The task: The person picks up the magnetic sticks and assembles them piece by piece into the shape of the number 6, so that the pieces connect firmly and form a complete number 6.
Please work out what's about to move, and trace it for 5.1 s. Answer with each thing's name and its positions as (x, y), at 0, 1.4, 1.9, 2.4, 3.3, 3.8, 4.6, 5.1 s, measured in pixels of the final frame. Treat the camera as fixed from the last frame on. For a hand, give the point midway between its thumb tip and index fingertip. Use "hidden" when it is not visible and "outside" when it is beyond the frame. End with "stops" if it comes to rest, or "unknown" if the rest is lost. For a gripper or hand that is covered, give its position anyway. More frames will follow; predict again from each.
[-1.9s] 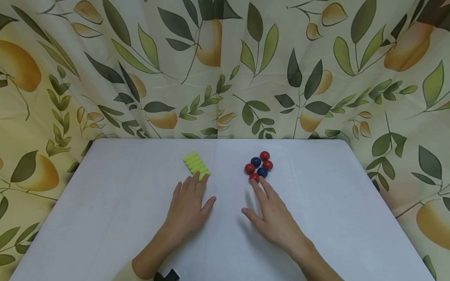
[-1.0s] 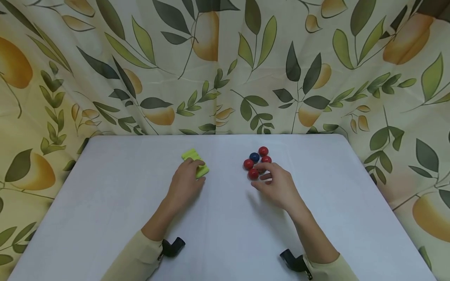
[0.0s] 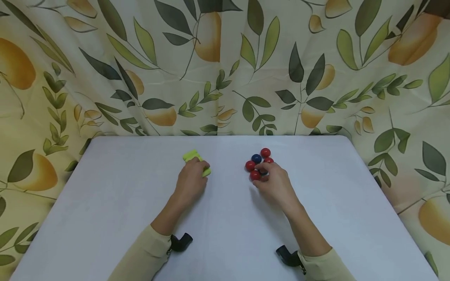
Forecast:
lime green magnetic stick: (205, 173) (209, 175) (214, 178) (221, 179) (232, 181) (234, 182) stops
left hand: (214, 173) (217, 174) (222, 179) (230, 179) (243, 182) (244, 182) stops
right hand: (262, 176) (262, 179) (261, 179) (259, 179) (256, 181) stops

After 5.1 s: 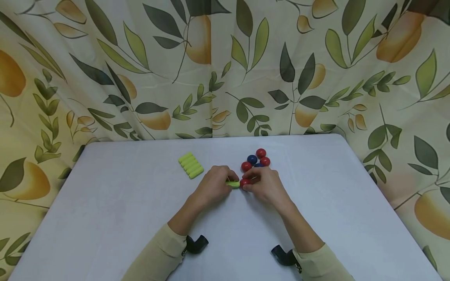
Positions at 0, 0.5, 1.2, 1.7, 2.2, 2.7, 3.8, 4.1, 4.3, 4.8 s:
red magnetic ball: (246, 167) (246, 167) (246, 167) (246, 167) (246, 167) (246, 167) (241, 165) (237, 165) (235, 166) (225, 173)
left hand: (243, 184) (243, 184) (242, 184) (240, 174) (247, 163) (255, 165) (250, 165) (246, 165) (244, 167) (234, 173)

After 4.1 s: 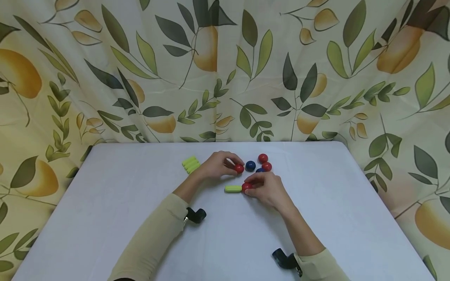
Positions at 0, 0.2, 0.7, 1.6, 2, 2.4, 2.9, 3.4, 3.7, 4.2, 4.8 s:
red magnetic ball: (239, 169) (237, 170) (227, 176) (217, 185) stops
left hand: (248, 169) (246, 170) (237, 176) (227, 186) stops

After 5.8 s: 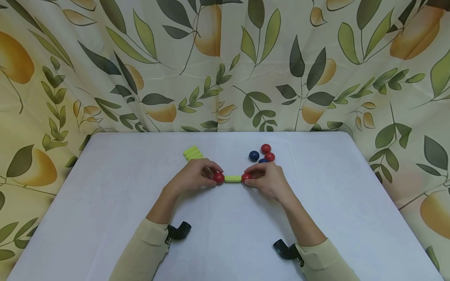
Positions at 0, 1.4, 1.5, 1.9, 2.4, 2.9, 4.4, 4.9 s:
lime green magnetic stick: hidden (202, 165) (202, 165) (202, 166) (203, 167) (203, 168) (204, 173) (210, 184)
left hand: (227, 178) (214, 166) (214, 166) (213, 165) (213, 167) (212, 168) (216, 173) (222, 181)

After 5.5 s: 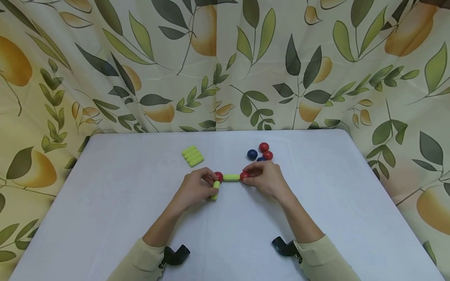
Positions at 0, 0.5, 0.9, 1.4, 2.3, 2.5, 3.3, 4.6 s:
left hand: (225, 186) (225, 187) (225, 187) (224, 187) (224, 187) (224, 187) (224, 187) (229, 176)

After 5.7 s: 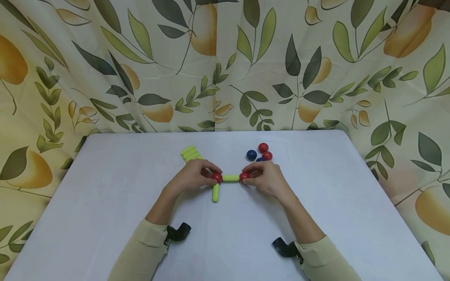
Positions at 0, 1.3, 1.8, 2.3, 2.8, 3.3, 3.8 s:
blue magnetic ball: (261, 160) (261, 160) (261, 163) (261, 165) (263, 167) (261, 166) (252, 171)
right hand: (251, 176) (274, 159) (270, 162) (270, 164) (270, 165) (268, 165) (259, 170)

